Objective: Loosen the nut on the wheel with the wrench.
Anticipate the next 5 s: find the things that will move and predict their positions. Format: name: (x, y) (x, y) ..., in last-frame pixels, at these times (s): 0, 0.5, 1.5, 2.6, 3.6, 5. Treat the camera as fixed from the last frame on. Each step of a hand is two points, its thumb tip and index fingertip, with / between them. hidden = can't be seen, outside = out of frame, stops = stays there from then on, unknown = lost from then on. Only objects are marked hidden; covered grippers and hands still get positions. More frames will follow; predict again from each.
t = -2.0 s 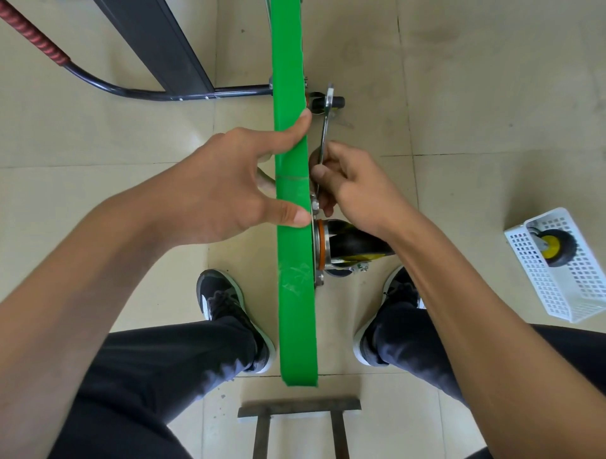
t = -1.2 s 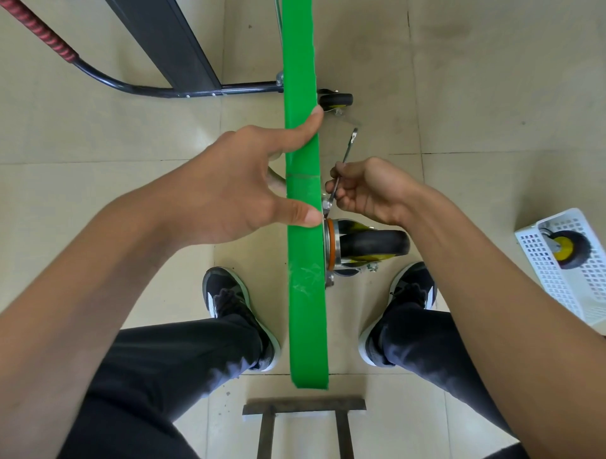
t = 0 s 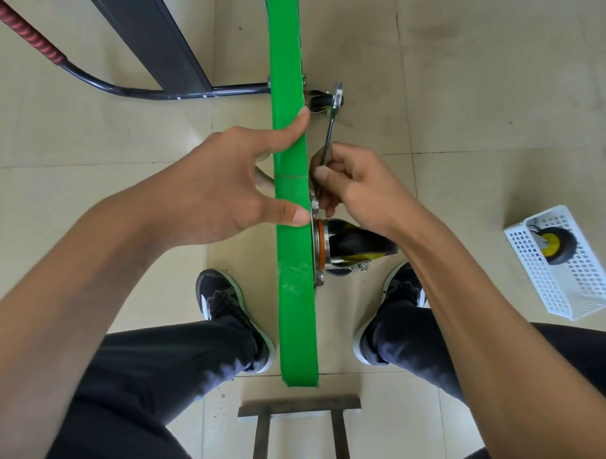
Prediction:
silver open-ended wrench: (328, 145) (334, 161) (322, 140) (326, 168) (330, 167) (346, 151)
right hand: (317, 173)/(311, 181) (330, 161)/(325, 167) (314, 166)/(306, 175) (317, 177)/(312, 183) (323, 170)/(321, 177) (338, 153)/(332, 161)

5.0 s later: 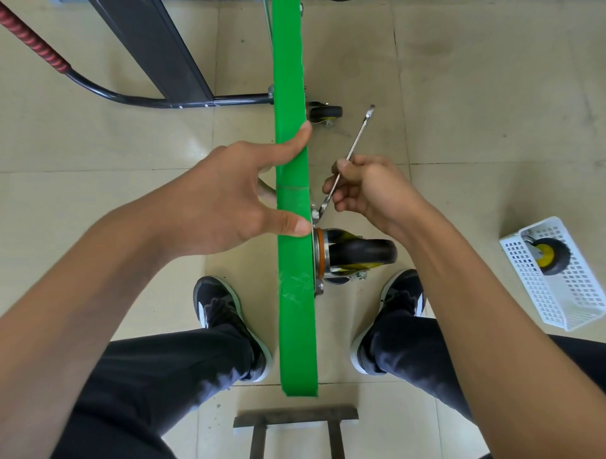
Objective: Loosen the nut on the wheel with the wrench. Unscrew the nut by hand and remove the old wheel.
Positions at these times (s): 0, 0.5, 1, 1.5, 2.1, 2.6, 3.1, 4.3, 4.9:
silver open-ended wrench: (346, 163) (324, 176) (342, 157) (346, 155) (358, 153) (421, 151) outside (479, 302) (476, 304)
left hand: (312, 232)/(316, 118) (311, 230)/(316, 118) (312, 232)/(316, 118) (314, 232)/(318, 119) (313, 232)/(317, 117) (315, 230)/(325, 107) (528, 216)/(564, 104) (479, 298)/(474, 274) (462, 298)/(456, 276)
right hand: (338, 165)/(333, 173) (315, 186)/(309, 191) (329, 180)/(322, 185) (333, 169)/(325, 174) (344, 165)/(337, 173) (388, 166)/(382, 176) outside (475, 323)/(476, 318) (477, 314)/(471, 315)

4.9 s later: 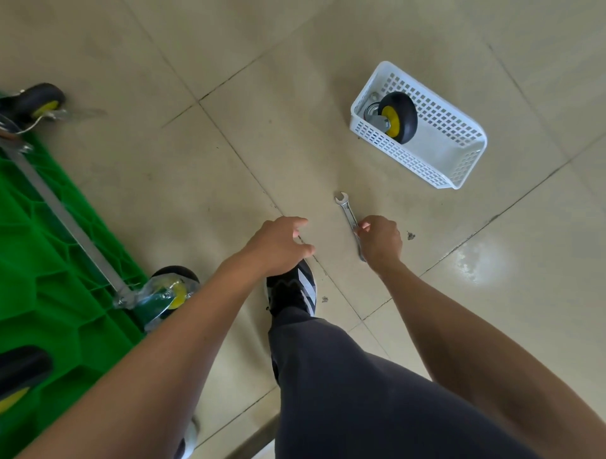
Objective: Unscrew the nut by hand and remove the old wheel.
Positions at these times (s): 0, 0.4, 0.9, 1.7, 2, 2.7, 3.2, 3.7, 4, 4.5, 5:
silver open-ended wrench: (352, 225) (346, 250) stops
left hand: (314, 245)/(305, 216) (307, 238)/(298, 205) (118, 213)/(84, 111) unknown
right hand: (364, 230)/(360, 234) (362, 218)/(352, 212) (266, 134)/(247, 128) outside outside outside outside outside outside outside outside

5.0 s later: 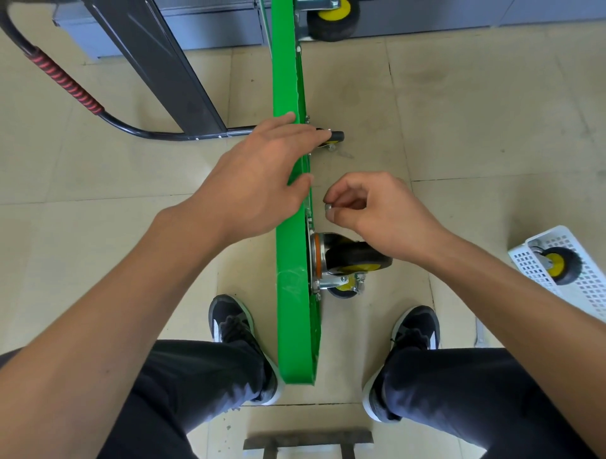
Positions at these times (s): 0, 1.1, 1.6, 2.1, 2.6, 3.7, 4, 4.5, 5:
small silver hex nut: (329, 206) (530, 266) (472, 306) (470, 316) hidden hidden hidden (467, 316) (467, 316)
left hand: (306, 175)/(325, 126) (514, 257)/(524, 230) (482, 293)/(486, 273) (481, 291)/(484, 271) (501, 227)/(507, 195) (322, 217)/(339, 197) (317, 220)/(327, 209) (315, 219)/(306, 225) (313, 217)/(303, 224)
right hand: (326, 212)/(324, 203) (530, 266)/(530, 267) (478, 308)/(472, 306) (474, 321)/(469, 312) (494, 237)/(482, 226) (335, 275)/(328, 269) (320, 286)/(323, 283) (312, 286)/(314, 284) (317, 295)/(316, 280)

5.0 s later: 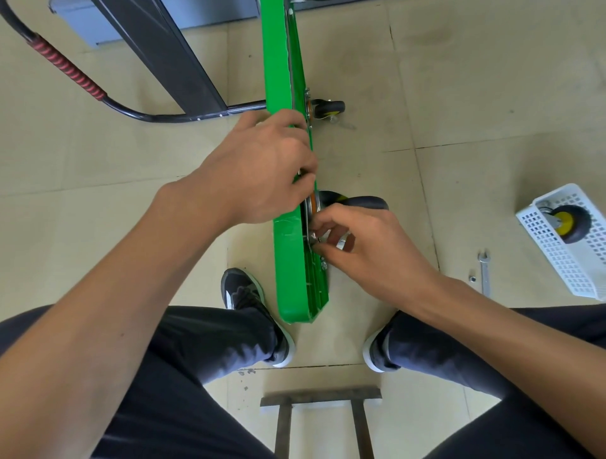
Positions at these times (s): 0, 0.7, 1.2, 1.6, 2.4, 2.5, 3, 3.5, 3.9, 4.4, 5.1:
small silver hex nut: (313, 237) (314, 236) (313, 236) (314, 236) (317, 238) (322, 234) (376, 171) (556, 92) (537, 206) (479, 259) (469, 274)
left hand: (308, 170)/(300, 181) (310, 170)/(301, 179) (311, 171)/(302, 179) (309, 170)/(301, 179) (309, 170)/(302, 177) (310, 170)/(303, 177) (326, 159)/(322, 166) (497, 149)/(509, 142) (533, 217)/(541, 215) (490, 250)/(497, 247) (473, 258)/(478, 253)
right hand: (316, 246)/(315, 231) (313, 244)/(314, 234) (313, 245)/(315, 236) (314, 225)/(321, 255) (318, 246)/(318, 237) (322, 241)/(321, 232) (372, 176)/(373, 168) (558, 95)/(557, 89) (541, 207)/(539, 203) (488, 260)/(481, 259) (487, 268)/(484, 264)

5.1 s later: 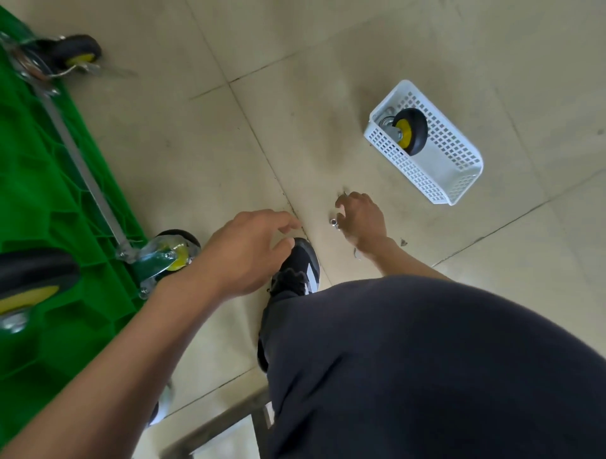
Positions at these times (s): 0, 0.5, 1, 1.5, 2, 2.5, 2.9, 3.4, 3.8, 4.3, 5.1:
left hand: (289, 235)/(300, 222) (96, 247)/(144, 193) unknown
right hand: (344, 213)/(341, 208) (281, 97)/(277, 103) outside outside outside outside outside outside outside outside outside

